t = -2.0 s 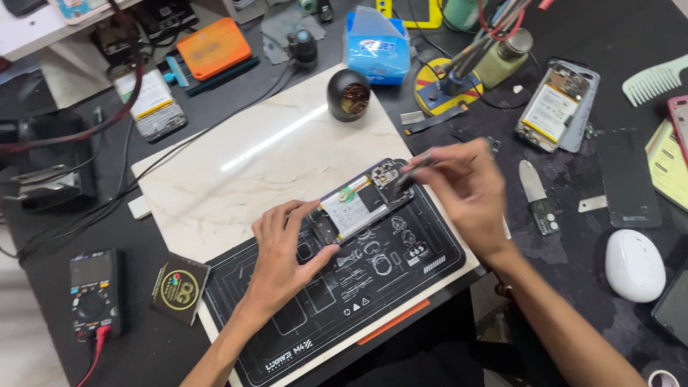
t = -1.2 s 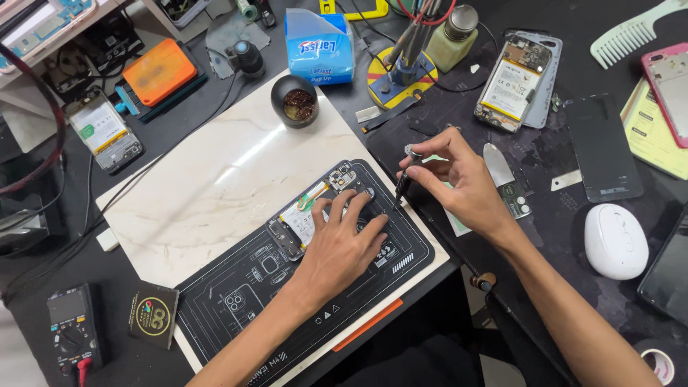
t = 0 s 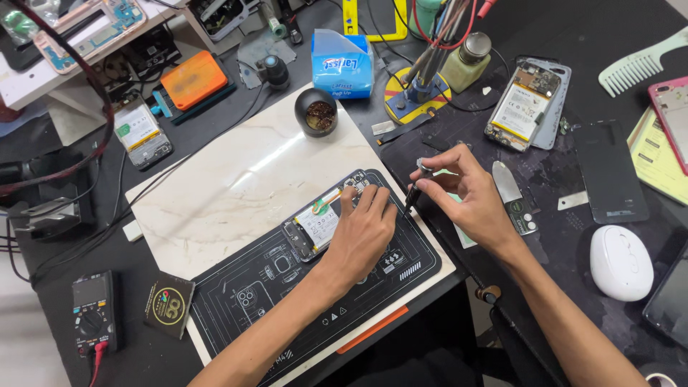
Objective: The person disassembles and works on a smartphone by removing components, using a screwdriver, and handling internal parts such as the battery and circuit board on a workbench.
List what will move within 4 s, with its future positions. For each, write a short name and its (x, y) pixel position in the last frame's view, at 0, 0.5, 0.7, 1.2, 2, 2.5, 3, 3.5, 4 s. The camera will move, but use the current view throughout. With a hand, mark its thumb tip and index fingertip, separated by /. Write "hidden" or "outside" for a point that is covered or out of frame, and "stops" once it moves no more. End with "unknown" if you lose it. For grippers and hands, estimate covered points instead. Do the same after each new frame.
black precision screwdriver: (415, 191) (418, 207) (414, 212) (414, 215) (357, 184) (352, 181) stops
left hand: (381, 221)/(386, 213) (367, 209)/(376, 220) (367, 212)/(376, 223) (372, 218)/(380, 230) (355, 233)/(335, 196) (355, 233)/(347, 203) stops
right hand: (423, 184)/(426, 164) (436, 212)/(466, 193) (428, 221)/(457, 201) (425, 217)/(460, 201) (370, 190)/(371, 178) (361, 187)/(360, 175) (358, 186)/(358, 168) (355, 186)/(359, 171) (360, 185)/(360, 170)

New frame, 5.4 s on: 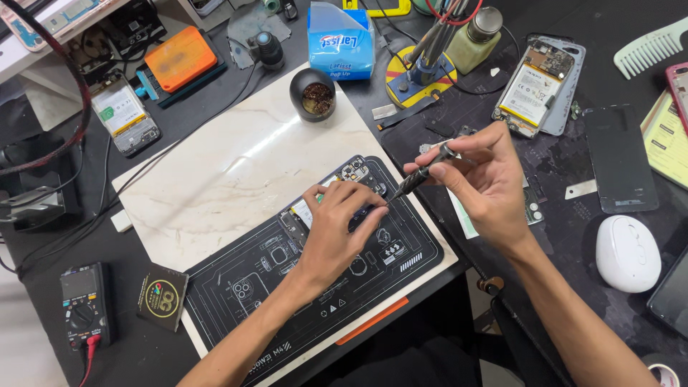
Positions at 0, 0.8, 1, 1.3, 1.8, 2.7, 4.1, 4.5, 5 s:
black precision screwdriver: (419, 176) (403, 196) (394, 198) (384, 190) (345, 167) (340, 165) (374, 178) (408, 184) (401, 186)
left hand: (385, 215)/(381, 208) (379, 217)/(375, 211) (373, 217)/(366, 211) (357, 227)/(328, 187) (327, 264)/(287, 208) (327, 263)/(289, 209) (329, 255)/(317, 217) (335, 253)/(321, 217) (375, 234)/(372, 209)
right hand: (438, 168)/(456, 147) (412, 201)/(435, 180) (406, 207)/(423, 187) (403, 186)/(416, 170) (356, 166)/(359, 151) (339, 163)/(348, 150) (389, 170)/(399, 151) (416, 179)/(427, 159) (411, 179)/(420, 161)

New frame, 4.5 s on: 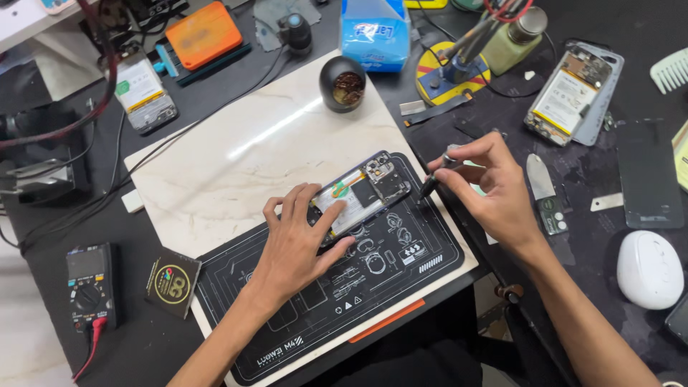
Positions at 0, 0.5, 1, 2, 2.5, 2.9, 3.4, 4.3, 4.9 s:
black precision screwdriver: (433, 181) (427, 182) (432, 182) (340, 200) (325, 203) (315, 212) (306, 223) (302, 230) (311, 226)
left hand: (352, 245)/(340, 207) (395, 229)/(394, 203) (401, 228)/(401, 207) (302, 227)/(310, 223) (292, 230)/(303, 225) (327, 270)/(286, 198) (322, 260)/(288, 201) (311, 246)/(304, 227) (309, 244)/(306, 233)
right hand: (443, 176)/(456, 157) (437, 176)/(449, 158) (445, 176)/(461, 156) (359, 200)/(385, 181) (339, 200)/(365, 182) (331, 213)/(333, 196) (320, 229)/(313, 215) (303, 241)/(305, 227) (322, 233)/(322, 220)

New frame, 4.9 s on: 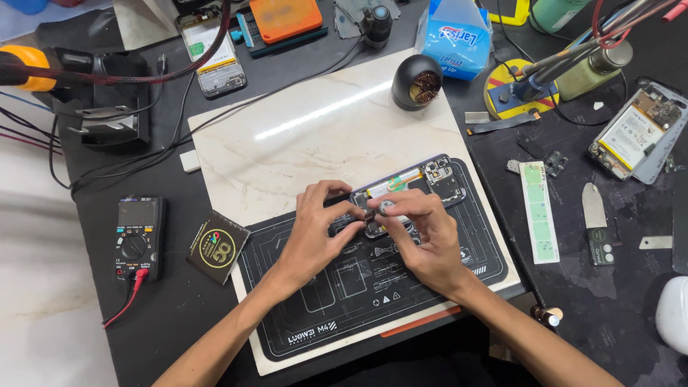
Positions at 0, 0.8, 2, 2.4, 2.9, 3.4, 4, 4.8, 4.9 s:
black precision screwdriver: (375, 212) (457, 178) (593, 154) (601, 153) (609, 150) (667, 139) outside (642, 148) (643, 149)
left hand: (360, 230)/(359, 218) (366, 224)/(363, 212) (359, 222)/(364, 213) (364, 228)/(365, 208) (365, 223)/(362, 211) (470, 209)/(471, 195) (540, 177)/(536, 170) (481, 221)/(479, 216) (477, 222)/(478, 216)
right hand: (383, 221)/(389, 207) (474, 180)/(500, 169) (615, 147)/(647, 138) (625, 144)/(662, 134) (635, 140)/(670, 131) outside outside (666, 138)/outside (668, 139)/outside

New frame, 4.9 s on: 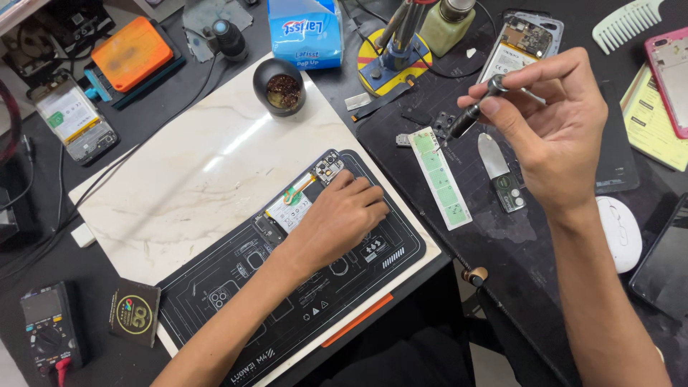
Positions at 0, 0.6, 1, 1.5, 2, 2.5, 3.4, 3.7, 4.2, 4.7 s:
black precision screwdriver: (471, 113) (466, 116) (438, 143) (411, 160) (419, 156) (406, 166) (354, 159) (355, 162) (362, 153) (354, 162)
opened smartphone with white battery and green sticker: (303, 201) (303, 201) (303, 201) (303, 201) (303, 201) (303, 201) (309, 212) stops
left hand: (378, 217)/(379, 210) (375, 215)/(378, 211) (384, 194)/(380, 192) (376, 192)/(378, 191) (368, 190)/(369, 191) (360, 196)/(362, 201) (324, 243)/(296, 200) (326, 242)/(303, 205) (324, 244)/(302, 203) (322, 246)/(302, 205)
right hand: (488, 97)/(516, 79) (484, 99)/(512, 82) (459, 131)/(487, 117) (433, 149)/(459, 137) (446, 148)/(474, 138) (431, 159)/(460, 153) (365, 160)/(369, 144) (367, 161)/(375, 146) (375, 157)/(387, 143) (363, 166)/(370, 152)

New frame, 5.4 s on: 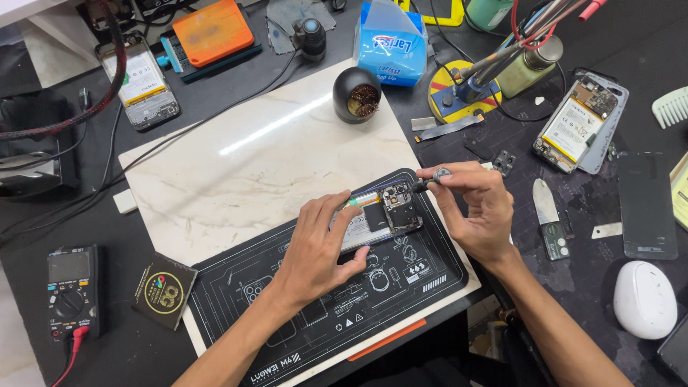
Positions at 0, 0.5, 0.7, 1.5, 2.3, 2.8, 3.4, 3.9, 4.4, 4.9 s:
black precision screwdriver: (427, 182) (401, 214) (396, 218) (392, 232) (428, 180) (427, 180) (428, 176) (422, 176) (420, 176) (420, 194)
left hand: (367, 252)/(357, 209) (371, 250)/(363, 231) (368, 247)/(362, 234) (370, 250)/(365, 240) (375, 251)/(363, 208) (375, 252)/(363, 209) (382, 254)/(384, 241) (421, 256)/(428, 243) (418, 258)/(424, 247) (370, 216)/(362, 211)
right hand: (433, 188)/(449, 175) (419, 215)/(439, 198) (415, 217)/(434, 201) (402, 237)/(426, 223) (438, 181)/(448, 169) (434, 184)/(444, 172) (425, 173)/(447, 161) (422, 180)/(430, 171) (427, 183)/(432, 168) (442, 196)/(470, 181)

